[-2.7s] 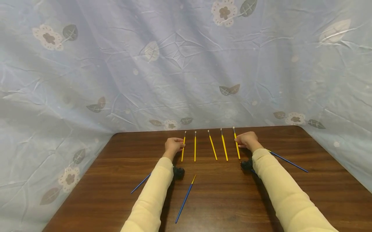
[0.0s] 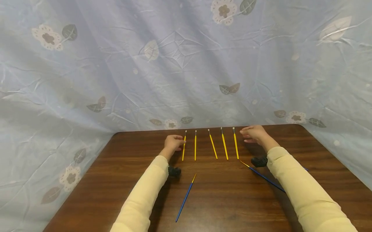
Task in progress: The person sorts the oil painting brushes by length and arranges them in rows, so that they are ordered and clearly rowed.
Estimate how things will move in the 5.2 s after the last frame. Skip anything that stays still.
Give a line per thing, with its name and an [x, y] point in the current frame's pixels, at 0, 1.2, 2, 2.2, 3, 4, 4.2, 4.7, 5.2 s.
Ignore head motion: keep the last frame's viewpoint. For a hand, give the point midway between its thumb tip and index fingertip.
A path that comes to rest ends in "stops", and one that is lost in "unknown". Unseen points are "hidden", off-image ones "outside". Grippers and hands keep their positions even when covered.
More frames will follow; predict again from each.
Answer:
blue paintbrush: [186, 198] [186, 198] [186, 198] [186, 198] [187, 197] [185, 194] [186, 196] [190, 195] [195, 193]
blue paintbrush: [263, 177] [263, 177] [263, 177] [263, 177] [263, 178] [265, 177] [265, 177] [260, 177] [247, 180]
left hand: [184, 139] [188, 171] [188, 185] [189, 186] [191, 190] [189, 188] [190, 189] [194, 186] [197, 183]
right hand: [240, 132] [254, 150] [256, 168] [255, 169] [255, 173] [257, 173] [257, 172] [252, 170] [240, 172]

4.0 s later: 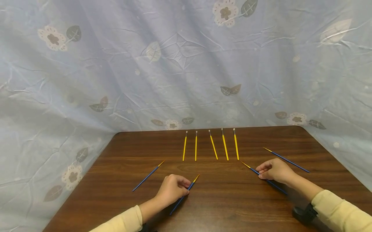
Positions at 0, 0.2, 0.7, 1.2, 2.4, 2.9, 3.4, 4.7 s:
blue paintbrush: [185, 195] [185, 196] [190, 195] [195, 193] stops
blue paintbrush: [264, 178] [265, 178] [260, 178] [247, 180] [221, 187] [221, 189] stops
left hand: [188, 188] [189, 189] [193, 186] [197, 183] stops
right hand: [257, 174] [257, 173] [251, 171] [240, 173] [219, 180] stops

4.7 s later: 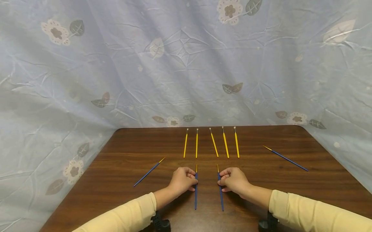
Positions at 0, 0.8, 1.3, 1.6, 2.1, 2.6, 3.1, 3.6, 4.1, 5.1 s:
left hand: [196, 179] [196, 178] [196, 176] [190, 169] [174, 163] [158, 159] [153, 163] [155, 164] stops
right hand: [218, 179] [218, 179] [218, 177] [218, 176] [230, 165] [251, 153] [270, 146] [278, 148] [277, 152] [277, 154]

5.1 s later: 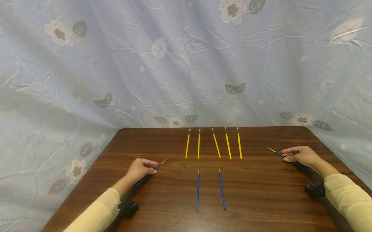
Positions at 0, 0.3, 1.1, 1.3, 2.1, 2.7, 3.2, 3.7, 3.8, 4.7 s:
blue paintbrush: [151, 173] [152, 172] [153, 171] [156, 171] [168, 178] [175, 184] [177, 185] [178, 187] stops
blue paintbrush: [289, 160] [290, 160] [290, 159] [287, 157] [265, 166] [246, 178] [239, 185] [238, 187] stops
left hand: [157, 168] [157, 167] [158, 166] [160, 165] [171, 169] [178, 174] [179, 176] [180, 178] stops
right hand: [280, 156] [281, 156] [282, 155] [280, 153] [258, 159] [242, 168] [236, 177] [235, 179] stops

